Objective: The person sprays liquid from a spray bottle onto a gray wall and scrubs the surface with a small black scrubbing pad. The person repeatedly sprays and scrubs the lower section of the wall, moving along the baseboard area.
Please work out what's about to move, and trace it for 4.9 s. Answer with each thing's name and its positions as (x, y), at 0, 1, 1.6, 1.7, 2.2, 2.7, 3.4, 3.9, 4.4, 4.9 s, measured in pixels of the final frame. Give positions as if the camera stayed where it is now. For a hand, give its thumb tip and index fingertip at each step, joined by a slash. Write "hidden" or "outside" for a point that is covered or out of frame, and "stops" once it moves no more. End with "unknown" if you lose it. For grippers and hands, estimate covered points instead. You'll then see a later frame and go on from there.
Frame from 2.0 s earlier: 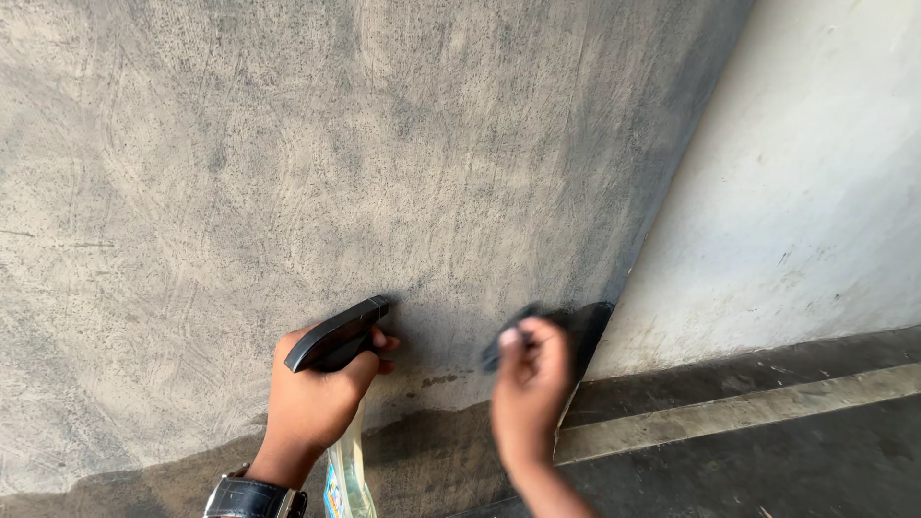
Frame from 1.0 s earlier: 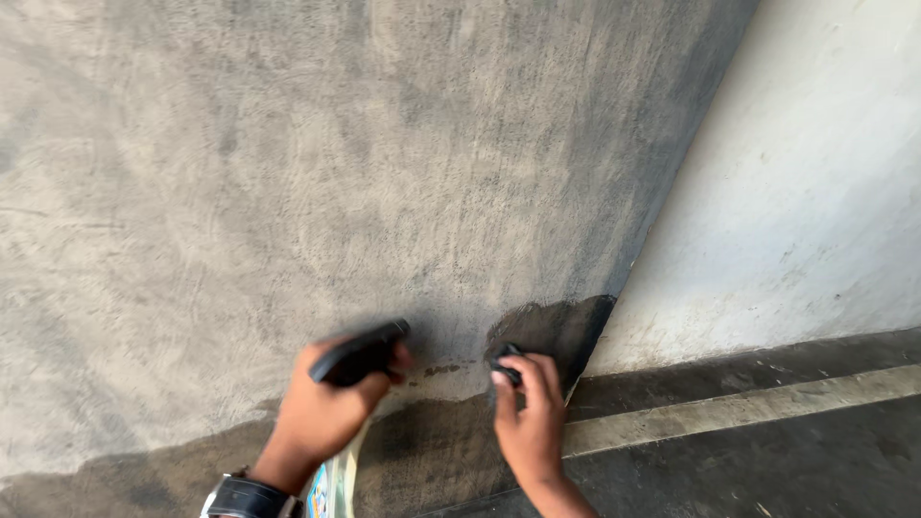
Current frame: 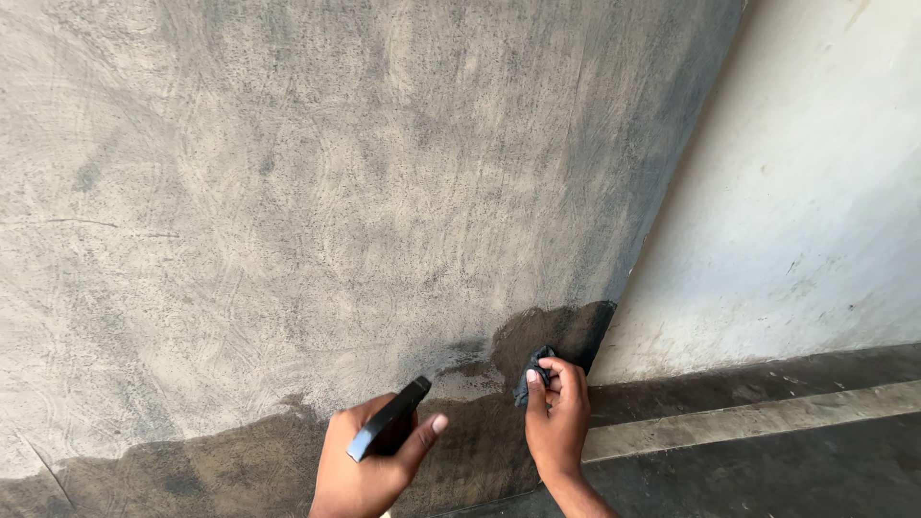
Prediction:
clear spray bottle with black trigger head: (386, 449) (306, 391) (304, 393) (304, 392) (303, 390) (300, 391) (303, 390) (306, 394) stops
small black scrubbing pad: (535, 373) (499, 384) (482, 399) (498, 381) (501, 362) (519, 338) (466, 350) (456, 354) (425, 362) (433, 363)
left hand: (448, 419)/(406, 441) (325, 341)/(343, 325) stops
right hand: (531, 375)/(540, 365) (497, 388)/(506, 376) (474, 397)/(479, 384) (491, 381)/(499, 369) (494, 364)/(502, 351) (509, 340)/(515, 330) (464, 357)/(467, 341) (451, 359)/(454, 344) (419, 371)/(420, 359) (422, 374)/(423, 361)

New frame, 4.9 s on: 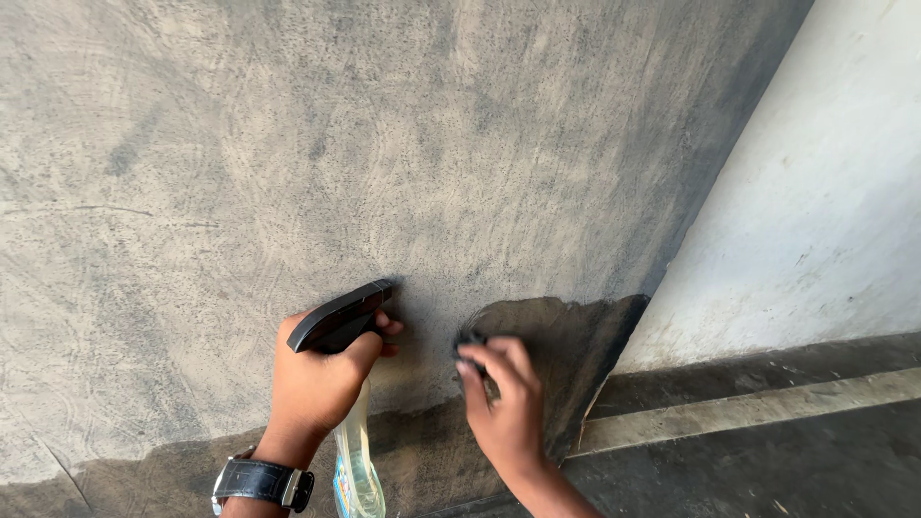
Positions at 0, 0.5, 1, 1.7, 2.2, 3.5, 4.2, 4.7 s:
clear spray bottle with black trigger head: (350, 394) (347, 424) (356, 453) (376, 481) (358, 469) (222, 420) stops
small black scrubbing pad: (471, 354) (467, 351) (487, 360) (511, 363) (513, 367) (458, 384) (454, 359) (468, 329)
left hand: (368, 337)/(387, 320) (375, 375)/(397, 337) (408, 400)/(404, 375) (435, 454)/(403, 469) (424, 432)/(392, 442) (240, 346)/(263, 324) stops
right hand: (460, 366)/(461, 352) (462, 366)/(463, 351) (483, 378)/(485, 360) (508, 374)/(514, 357) (509, 374)/(513, 359) (453, 394)/(452, 380) (444, 374)/(447, 359) (464, 335)/(470, 319)

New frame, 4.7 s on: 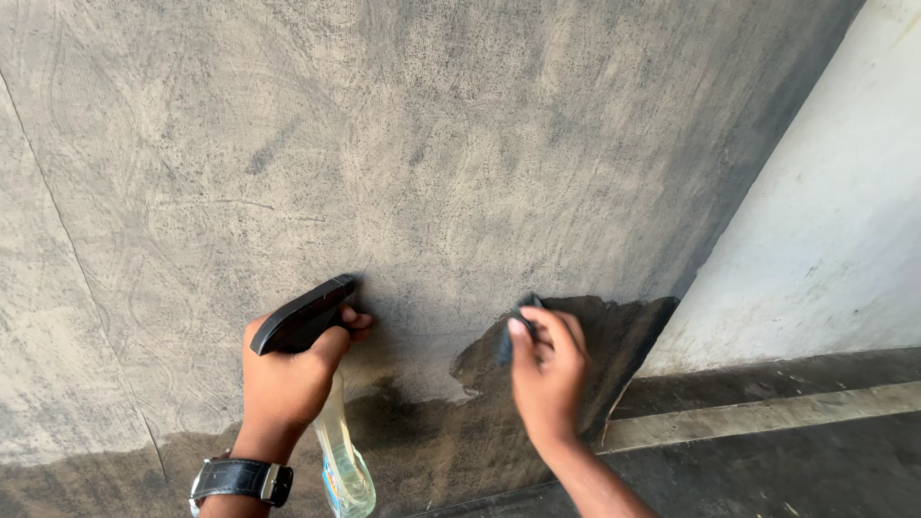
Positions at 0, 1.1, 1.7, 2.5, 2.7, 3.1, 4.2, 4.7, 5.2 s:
clear spray bottle with black trigger head: (325, 393) (309, 395) (321, 411) (356, 457) (328, 429) (286, 392) stops
small black scrubbing pad: (520, 325) (509, 314) (492, 321) (495, 338) (484, 392) (467, 383) (460, 389) (454, 386) (463, 367)
left hand: (336, 334)/(353, 312) (330, 340)/(346, 314) (351, 368)/(372, 335) (414, 431)/(386, 436) (383, 383)/(371, 392) (330, 333)/(334, 336) (329, 332)/(334, 337) (328, 331)/(334, 335) (330, 330)/(336, 330)
right hand: (515, 331)/(521, 316) (502, 319)/(508, 307) (487, 326)/(492, 309) (491, 344)/(495, 331) (477, 391)/(487, 380) (470, 387)/(483, 378) (456, 385)/(467, 376) (454, 378)/(463, 368) (462, 365)/(469, 354)

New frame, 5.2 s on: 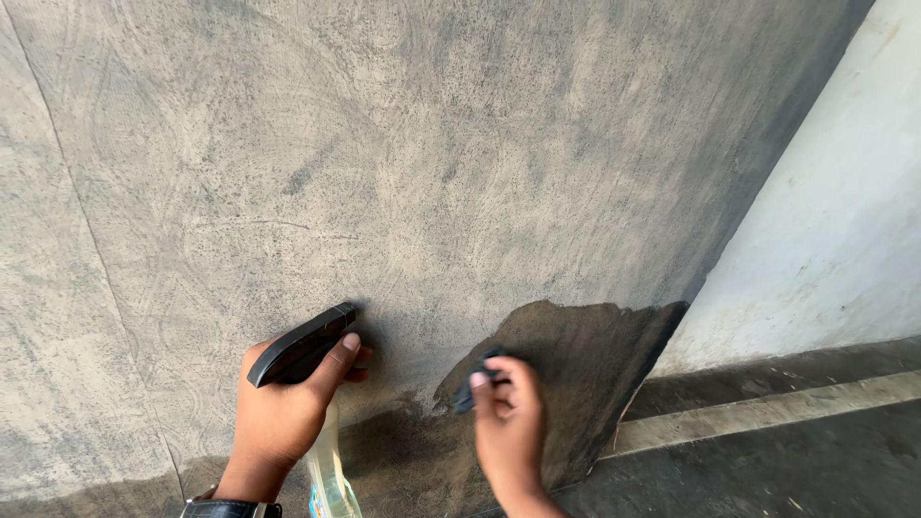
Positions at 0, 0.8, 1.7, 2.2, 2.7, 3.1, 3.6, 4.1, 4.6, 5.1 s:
small black scrubbing pad: (481, 377) (507, 346) (499, 349) (486, 369) (467, 389) (461, 400) (455, 409) (448, 406) (438, 395) (447, 381)
right hand: (479, 375)/(486, 363) (503, 345)/(511, 335) (499, 348)/(504, 339) (480, 371)/(488, 360) (462, 390)/(472, 381) (459, 402)/(471, 394) (451, 411)/(463, 403) (446, 405)/(457, 398) (438, 391)/(451, 385) (451, 377)/(459, 371)

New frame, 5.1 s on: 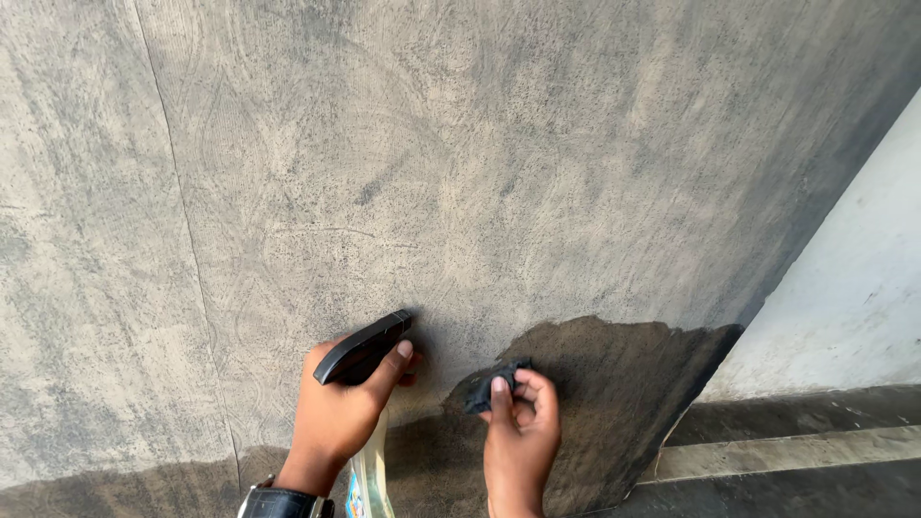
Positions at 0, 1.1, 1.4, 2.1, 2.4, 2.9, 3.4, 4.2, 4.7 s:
clear spray bottle with black trigger head: (367, 411) (342, 424) (334, 419) stops
small black scrubbing pad: (494, 386) (465, 372) (511, 345) (490, 367) (491, 339) (472, 340) (470, 339) (445, 383) (438, 395)
left hand: (407, 347)/(409, 353) (374, 388)/(384, 369) (359, 376)/(372, 364) (356, 368)/(371, 360) stops
right hand: (498, 382)/(505, 376) (464, 374)/(476, 361) (507, 347)/(518, 334) (487, 371)/(492, 354) (482, 345)/(489, 329) (469, 352)/(471, 331) (462, 348)/(465, 329) (446, 404)/(441, 387) (444, 420)/(438, 406)

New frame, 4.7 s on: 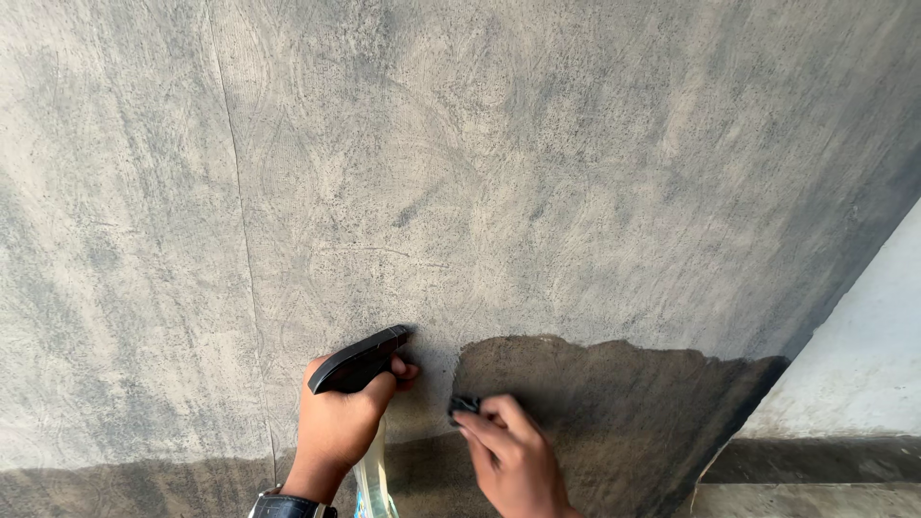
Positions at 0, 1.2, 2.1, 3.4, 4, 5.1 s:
clear spray bottle with black trigger head: (367, 420) (366, 423) (363, 428) (391, 446) (429, 497) (546, 493)
small black scrubbing pad: (465, 409) (496, 391) (449, 412) (488, 409) (453, 422) (367, 491)
left hand: (386, 376)/(401, 368) (385, 377)/(403, 370) (383, 377)/(399, 371) (415, 400)/(431, 385) (455, 442)/(462, 435) (381, 495)/(355, 486)
right hand: (469, 434)/(464, 419) (497, 418)/(491, 408) (450, 435)/(443, 422) (490, 414)/(481, 395) (464, 416)/(451, 408) (507, 481)/(498, 482)

